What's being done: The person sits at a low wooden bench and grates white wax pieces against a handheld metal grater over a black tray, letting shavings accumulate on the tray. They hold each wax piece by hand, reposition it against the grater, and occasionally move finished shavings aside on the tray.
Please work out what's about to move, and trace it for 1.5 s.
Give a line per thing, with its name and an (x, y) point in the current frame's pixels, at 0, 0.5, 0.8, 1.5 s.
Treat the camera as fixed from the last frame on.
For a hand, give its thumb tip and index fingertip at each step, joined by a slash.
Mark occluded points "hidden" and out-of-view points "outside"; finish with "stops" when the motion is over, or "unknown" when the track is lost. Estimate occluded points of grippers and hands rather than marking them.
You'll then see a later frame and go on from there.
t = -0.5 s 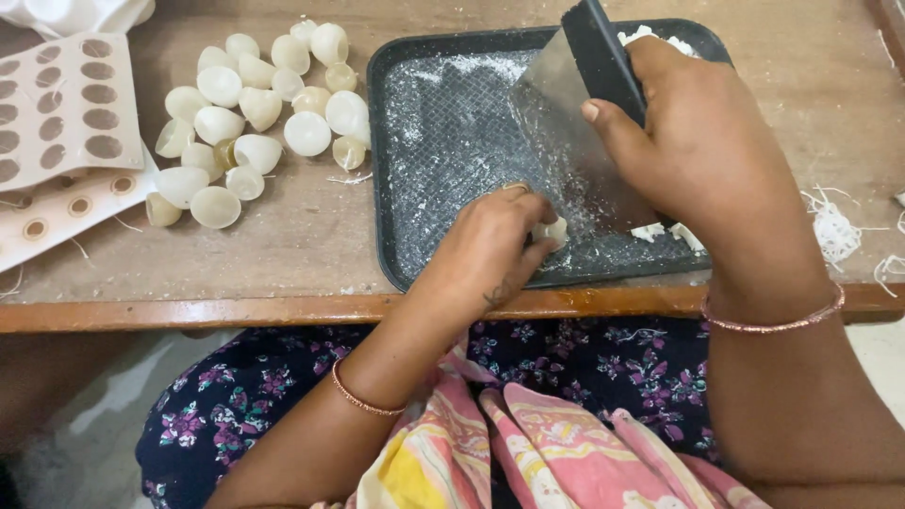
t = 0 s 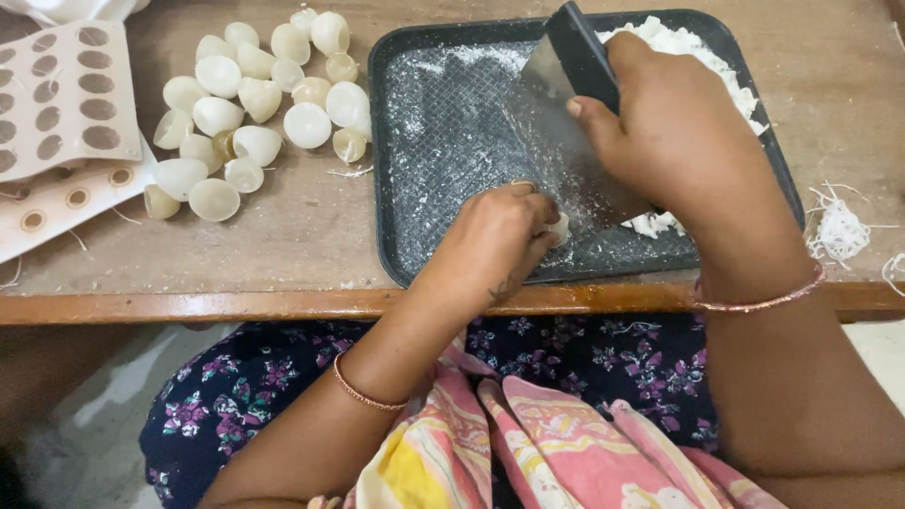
metal scraper with black handle: (568, 120) (534, 120) (524, 109) (603, 104)
left hand: (554, 237)/(547, 231) (553, 238)/(547, 224) (558, 241)/(550, 221) (561, 242)/(557, 214)
right hand: (581, 105)/(621, 84) (543, 120)/(576, 91) (531, 129)/(558, 107) (617, 107)/(655, 83)

